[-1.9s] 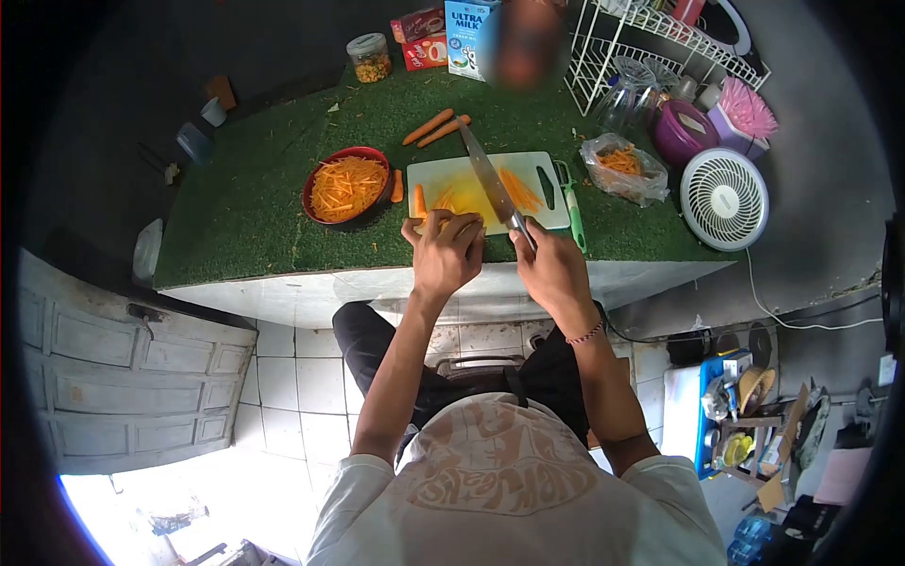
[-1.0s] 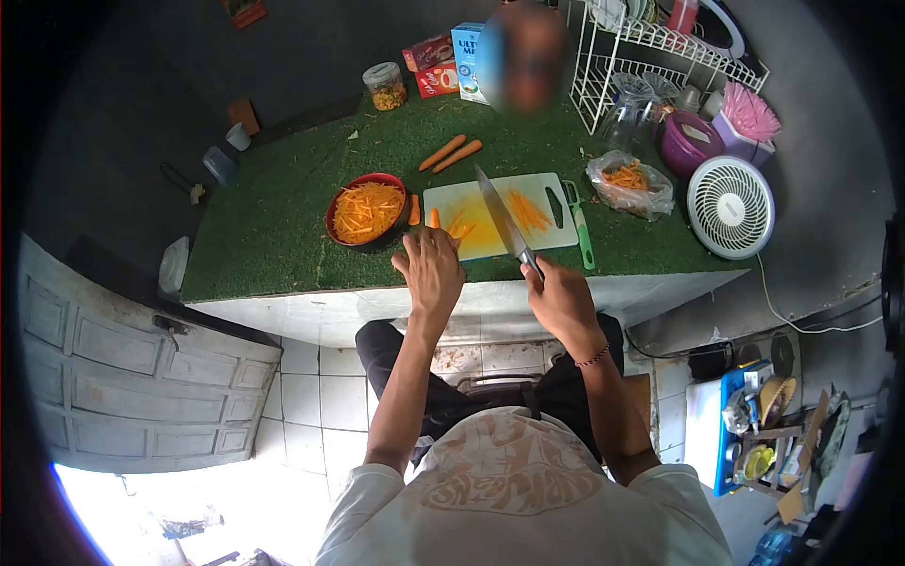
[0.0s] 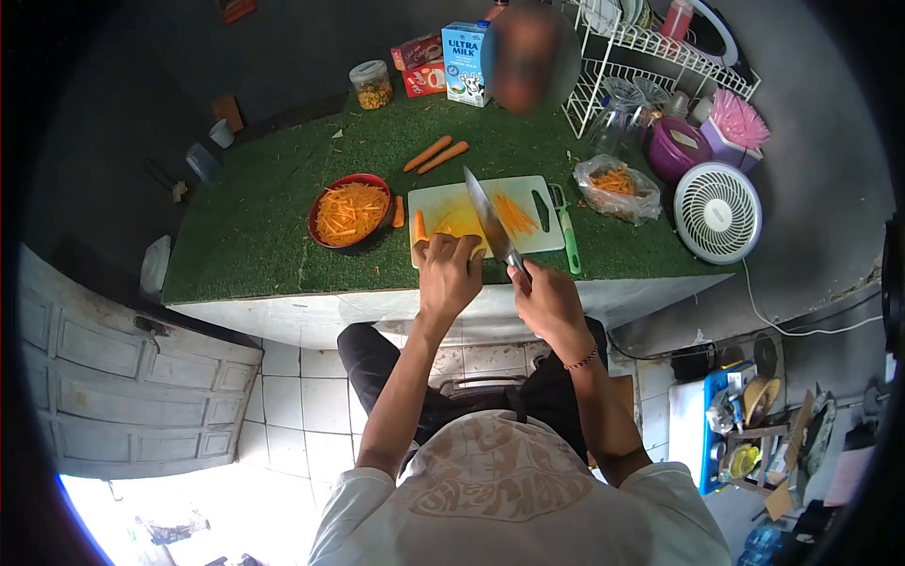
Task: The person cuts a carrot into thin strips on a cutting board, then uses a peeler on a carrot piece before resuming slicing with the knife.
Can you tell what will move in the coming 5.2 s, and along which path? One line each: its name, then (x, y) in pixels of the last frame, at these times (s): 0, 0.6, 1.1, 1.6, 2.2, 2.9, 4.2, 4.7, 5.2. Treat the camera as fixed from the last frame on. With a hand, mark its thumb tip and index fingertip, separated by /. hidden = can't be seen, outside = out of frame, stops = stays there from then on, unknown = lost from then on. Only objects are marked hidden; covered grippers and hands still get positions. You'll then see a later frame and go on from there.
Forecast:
left hand: (477, 251)/(474, 240) (479, 265)/(477, 244) (481, 254)/(469, 226) (480, 256)/(470, 228) (481, 254)/(470, 227) (451, 252)/(437, 234) (477, 260)/(473, 246) (480, 262)/(480, 244) (482, 257)/(476, 236)
right hand: (511, 271)/(520, 279) (512, 264)/(521, 268) (515, 270)/(522, 264) (512, 274)/(519, 273) (499, 264)/(511, 260) (511, 280)/(520, 287) (518, 277)/(525, 288) (518, 261)/(526, 269) (522, 271)/(530, 275)

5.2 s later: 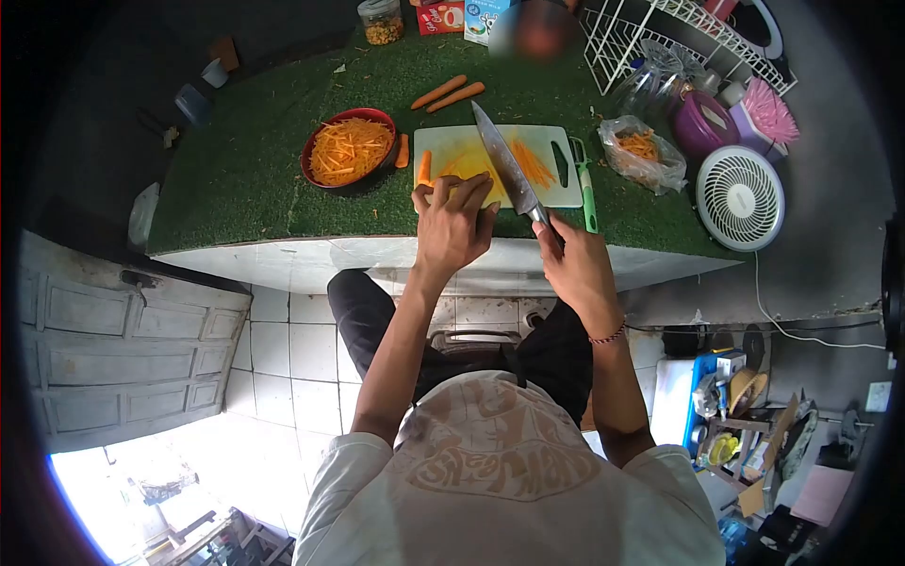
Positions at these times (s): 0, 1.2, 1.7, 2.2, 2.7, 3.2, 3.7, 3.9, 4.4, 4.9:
large steel kitchen knife: (512, 175) (526, 173) (525, 183) (520, 185) (542, 179) (585, 183) (588, 185) (593, 194) (586, 186) (530, 205)
left hand: (493, 207)/(489, 184) (511, 204)/(509, 179) (441, 194)/(434, 180) (437, 185)/(430, 177) (468, 160)/(462, 153) (445, 175)/(440, 166) (516, 182)/(510, 171) (524, 181)/(515, 174) (493, 164)/(487, 157) (465, 176)/(451, 178)
right hand: (538, 227)/(545, 232) (548, 224)/(552, 233) (545, 234)/(549, 241) (545, 242)/(550, 250) (563, 236)/(561, 235) (600, 232)/(598, 224) (605, 239)/(601, 232) (608, 247)/(604, 241) (603, 243)/(598, 237) (555, 259)/(551, 262)

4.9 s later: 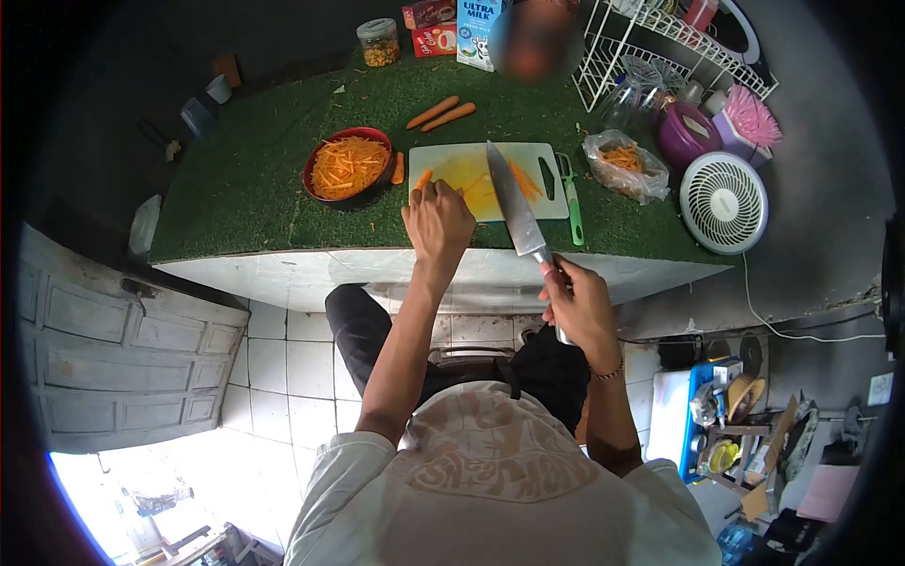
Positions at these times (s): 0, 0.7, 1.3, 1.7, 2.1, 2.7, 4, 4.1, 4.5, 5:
large steel kitchen knife: (518, 216) (497, 205) (498, 188) (489, 188) (482, 179) (490, 194) (484, 194) stops
left hand: (457, 192)/(444, 193) (463, 215)/(462, 206) (471, 229)/(476, 210) (475, 233)/(475, 211) (474, 233)/(474, 210) (466, 213)/(470, 194) (465, 213)/(469, 200) stops
right hand: (542, 266)/(539, 270) (517, 249)/(524, 270) (515, 228)/(520, 245) (507, 220)/(516, 237) (503, 215)/(506, 221) (511, 241)/(517, 248) (505, 242)/(517, 247) (503, 244)/(516, 246) (497, 245)/(513, 241) (491, 245)/(509, 242)

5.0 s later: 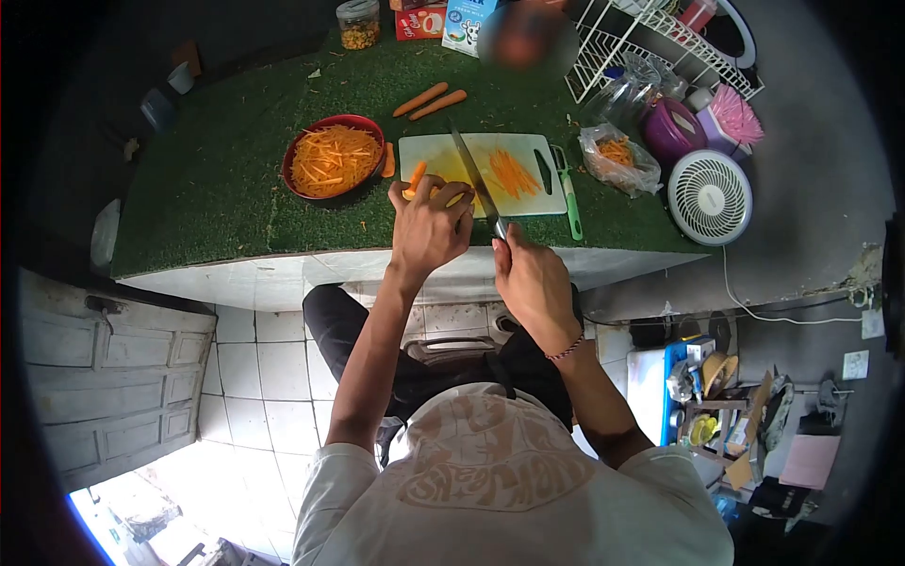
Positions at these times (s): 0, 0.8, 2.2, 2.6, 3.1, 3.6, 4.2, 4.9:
large steel kitchen knife: (481, 190) (502, 188) (486, 203) (535, 184) (534, 196) (538, 200) (545, 194) (551, 198)
short thick carrot piece: (416, 175) (416, 175) (416, 175) (416, 175) (416, 175) (416, 175) (430, 178) (446, 181)
left hand: (463, 212)/(467, 199) (465, 207)/(467, 196) (427, 203)/(427, 184) (427, 197)/(425, 176) (516, 206)/(511, 173) (534, 204)/(525, 171) (489, 179)/(487, 141) (460, 175)/(451, 154)
right hand: (497, 244)/(512, 239) (520, 227)/(530, 233) (497, 250)/(503, 250) (543, 232)/(547, 231) (545, 262)/(551, 228) (539, 257)/(547, 225) (550, 264)/(565, 230) (564, 264)/(572, 236)

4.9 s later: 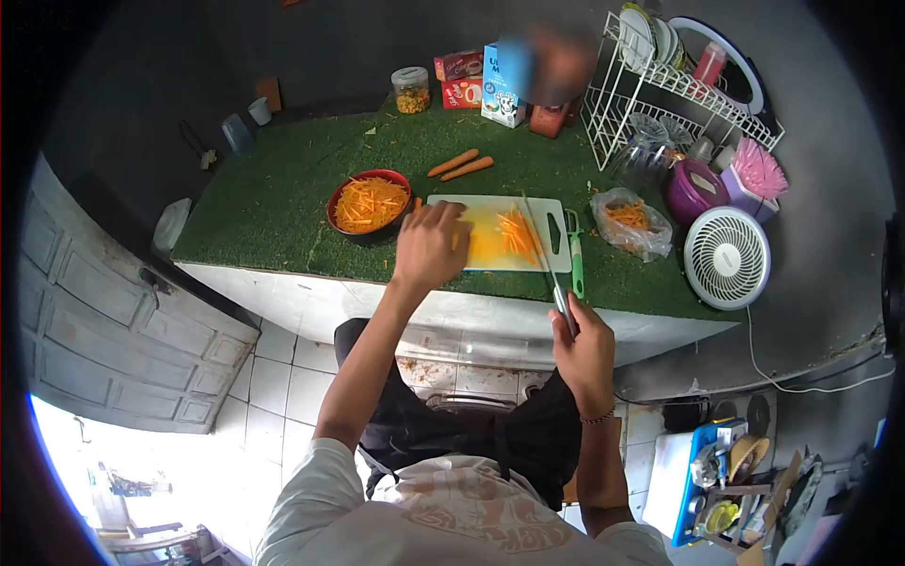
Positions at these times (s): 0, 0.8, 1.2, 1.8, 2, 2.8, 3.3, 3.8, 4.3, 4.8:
large steel kitchen knife: (542, 252) (496, 251) (494, 243) (491, 242) (488, 230) (478, 189) (472, 203) stops
green vegetable peeler: (575, 252) (575, 252) (575, 252) (575, 252) (575, 252) (575, 252) (573, 241) (584, 253) (633, 254) (619, 270)
short thick carrot piece: (461, 235) (460, 236) (460, 236) (461, 236) (459, 234) (425, 274) (417, 264) (469, 283) (599, 250) (606, 257)
left hand: (466, 228)/(460, 210) (453, 249)/(453, 226) (458, 250)/(458, 234) (471, 250)/(457, 226) (468, 248)/(452, 233) (414, 265)/(429, 244) (405, 262)/(419, 254) (459, 288)/(473, 282) (585, 247)/(582, 258) (600, 257)/(600, 253)
right hand: (554, 316)/(566, 291) (514, 306)/(522, 312) (512, 295)/(519, 300) (505, 291)/(513, 282) (502, 275)/(511, 254) (461, 230)/(475, 207) (570, 253)/(587, 242) (577, 258)/(587, 254) (629, 276)/(632, 272) (617, 282)/(620, 272)

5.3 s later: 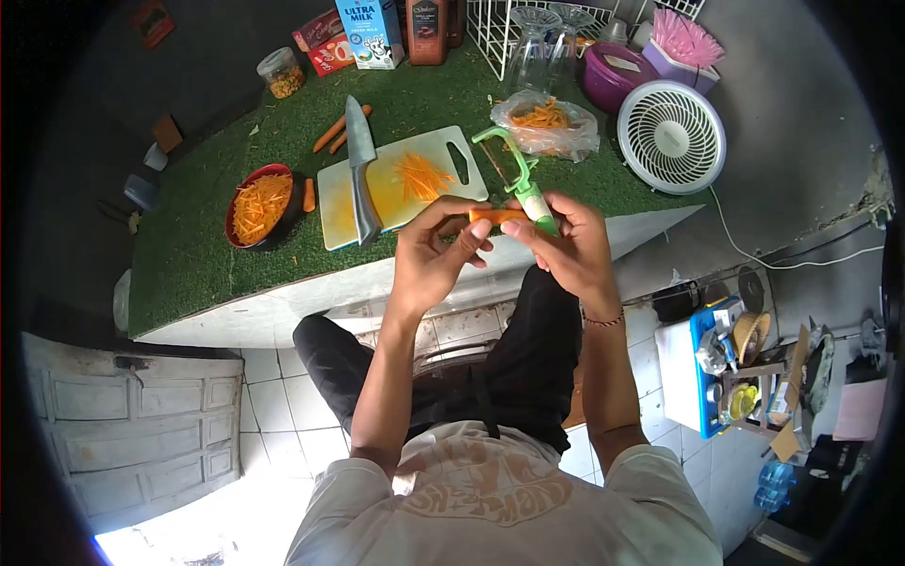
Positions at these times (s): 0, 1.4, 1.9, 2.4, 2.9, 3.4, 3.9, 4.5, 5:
green vegetable peeler: (525, 187) (557, 201) (563, 206) (559, 211) (548, 214) (552, 209) (551, 214) (561, 211) (563, 209)
short thick carrot piece: (496, 216) (527, 197) stops
left hand: (483, 223)/(483, 204) (525, 205)/(518, 196) (515, 209)/(513, 202) stops
right hand: (507, 220)/(507, 209) (563, 224)/(568, 209) (570, 225)/(571, 211) (567, 230)/(569, 212) (557, 231)/(560, 216) (562, 230)/(562, 213) (563, 233)/(564, 216) (569, 232)/(569, 214) (570, 230)/(570, 213)

